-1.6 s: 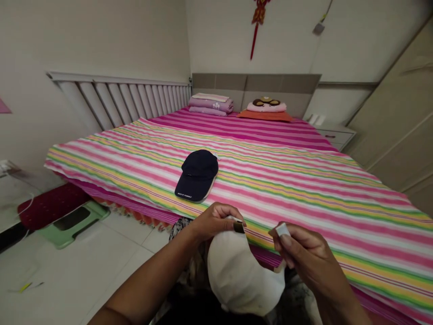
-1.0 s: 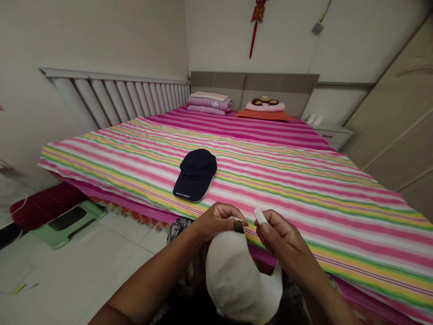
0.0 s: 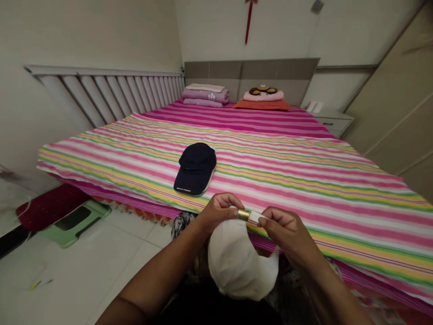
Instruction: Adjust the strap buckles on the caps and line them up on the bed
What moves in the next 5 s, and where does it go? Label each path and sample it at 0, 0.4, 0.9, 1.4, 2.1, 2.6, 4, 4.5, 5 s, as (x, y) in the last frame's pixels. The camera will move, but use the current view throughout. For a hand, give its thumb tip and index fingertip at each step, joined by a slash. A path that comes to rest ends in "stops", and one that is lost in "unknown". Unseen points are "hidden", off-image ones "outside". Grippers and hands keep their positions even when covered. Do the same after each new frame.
white CK baseball cap: (239, 264) (239, 264) (239, 262) (240, 261) (241, 255) (242, 258) (245, 257) (249, 253) (253, 259)
left hand: (239, 213)/(241, 209) (241, 214)/(241, 210) (242, 227)/(244, 212) (247, 223)/(247, 211) (248, 221)/(248, 211) (248, 221)/(248, 211) (243, 208)/(246, 210) (245, 212)/(243, 211) (246, 213)/(242, 210)
right hand: (257, 216)/(264, 229) (252, 218)/(261, 231) (255, 217)/(261, 228) (256, 217)/(259, 228) (255, 213)/(258, 224) (258, 214)/(262, 222) (251, 212)/(253, 222) (254, 212)/(254, 225) (256, 214)/(262, 226)

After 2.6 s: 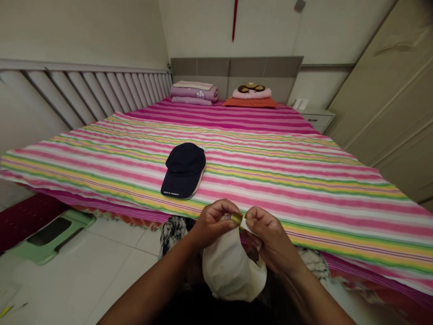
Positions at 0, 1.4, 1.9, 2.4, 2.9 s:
white CK baseball cap: (231, 266) (234, 264) (239, 259) (243, 265) (245, 266)
left hand: (236, 225)/(237, 215) (232, 211)/(235, 213) (234, 215)/(232, 214) (235, 216)/(232, 213) (238, 214)/(232, 218)
right hand: (246, 218)/(251, 225) (240, 215)/(242, 225) (243, 215)/(243, 229) (246, 217)/(251, 229) (244, 217)/(249, 227)

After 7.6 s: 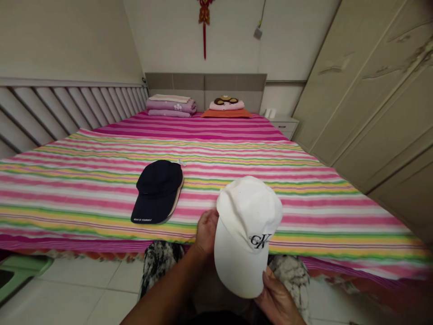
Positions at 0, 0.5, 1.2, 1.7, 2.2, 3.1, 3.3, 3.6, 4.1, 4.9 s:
white CK baseball cap: (248, 231) (261, 224) (295, 187) (296, 190) stops
navy baseball cap: (158, 190) (158, 190) (158, 190) (158, 190) (158, 190) (157, 192) (155, 190) (153, 182) (193, 187) (235, 238)
left hand: (212, 205)/(227, 203) (229, 207)/(241, 202) (229, 249)/(235, 248) (224, 247)/(229, 244) (181, 224)/(184, 222) (141, 221)/(140, 224) (139, 217)/(138, 219) (130, 204)/(129, 203) (182, 239)/(183, 223) (195, 214)/(209, 216)
right hand: (262, 272)/(249, 248) (286, 256)/(274, 236) (313, 204)/(315, 204) (318, 208)/(321, 216) (242, 253)/(240, 250) (226, 273)/(226, 280) (225, 274)/(225, 280) (227, 274)/(227, 280) (233, 232)/(221, 221) unknown

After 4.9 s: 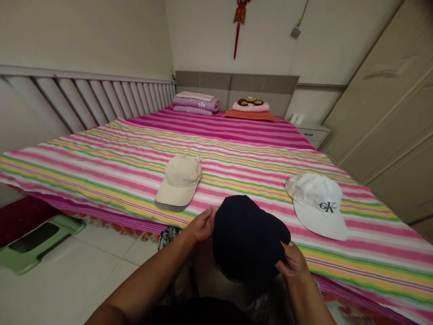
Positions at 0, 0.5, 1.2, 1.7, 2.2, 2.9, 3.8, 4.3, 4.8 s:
navy baseball cap: (248, 237) (242, 245) (242, 264) (236, 273) (234, 279) (237, 280) (237, 274) stops
left hand: (213, 207)/(225, 212) (214, 210)/(221, 212) (214, 225)/(220, 220) (225, 229)/(226, 223) (233, 234)/(238, 227) (243, 246)/(244, 230) (231, 218)/(235, 214) (232, 222)/(234, 214) (235, 227)/(236, 219)

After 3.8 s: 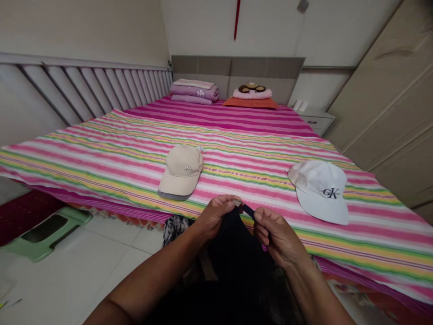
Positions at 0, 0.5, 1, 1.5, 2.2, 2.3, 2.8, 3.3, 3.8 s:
left hand: (236, 204)/(239, 201) (236, 208)/(238, 201) (239, 212)/(240, 205) (240, 213)/(242, 206) (238, 215)/(239, 208) (238, 216)/(238, 208) (238, 219)/(237, 209) (239, 212)/(242, 208) (224, 206)/(225, 200)
right hand: (253, 212)/(259, 223) (252, 211)/(257, 222) (250, 212)/(253, 221) (250, 212)/(257, 224) (248, 214)/(250, 214) (247, 216)/(253, 213) (240, 220)/(247, 217) (245, 218)/(240, 207) (242, 224)/(243, 224)

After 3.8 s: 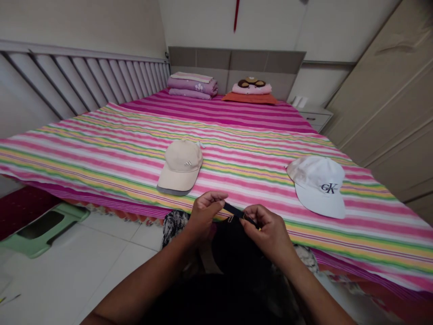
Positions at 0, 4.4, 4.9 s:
navy baseball cap: (242, 255) hidden (253, 235)

